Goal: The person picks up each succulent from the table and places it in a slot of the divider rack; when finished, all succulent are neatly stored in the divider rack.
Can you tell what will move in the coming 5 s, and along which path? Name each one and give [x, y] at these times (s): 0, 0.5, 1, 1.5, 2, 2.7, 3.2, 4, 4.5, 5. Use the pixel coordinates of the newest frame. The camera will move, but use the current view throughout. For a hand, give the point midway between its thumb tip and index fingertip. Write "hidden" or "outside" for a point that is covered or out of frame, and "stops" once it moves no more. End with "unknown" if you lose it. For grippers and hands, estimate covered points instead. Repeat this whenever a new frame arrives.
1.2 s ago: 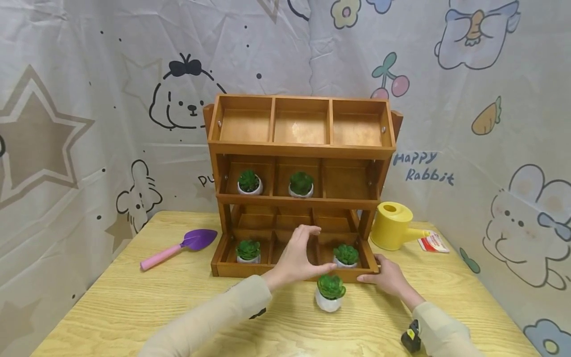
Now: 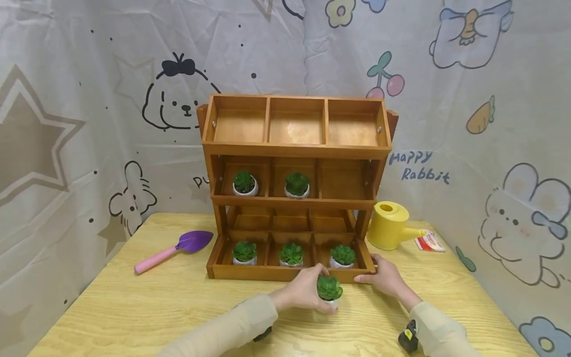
green succulent in white pot: [328, 294] [327, 293] [327, 293] [328, 296] [329, 297] [334, 289] [338, 273] [336, 223] [338, 206] [344, 193]
left hand: [331, 290] [327, 292] [328, 293] [329, 296] [330, 297] [334, 287] [340, 271] [337, 224] [340, 206] [345, 193]

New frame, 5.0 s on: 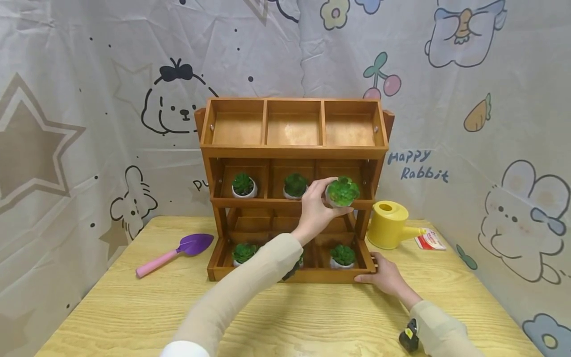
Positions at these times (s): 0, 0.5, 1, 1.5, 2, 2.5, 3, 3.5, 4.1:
green succulent in white pot: [342, 193] [343, 187] [345, 185] [347, 184] stops

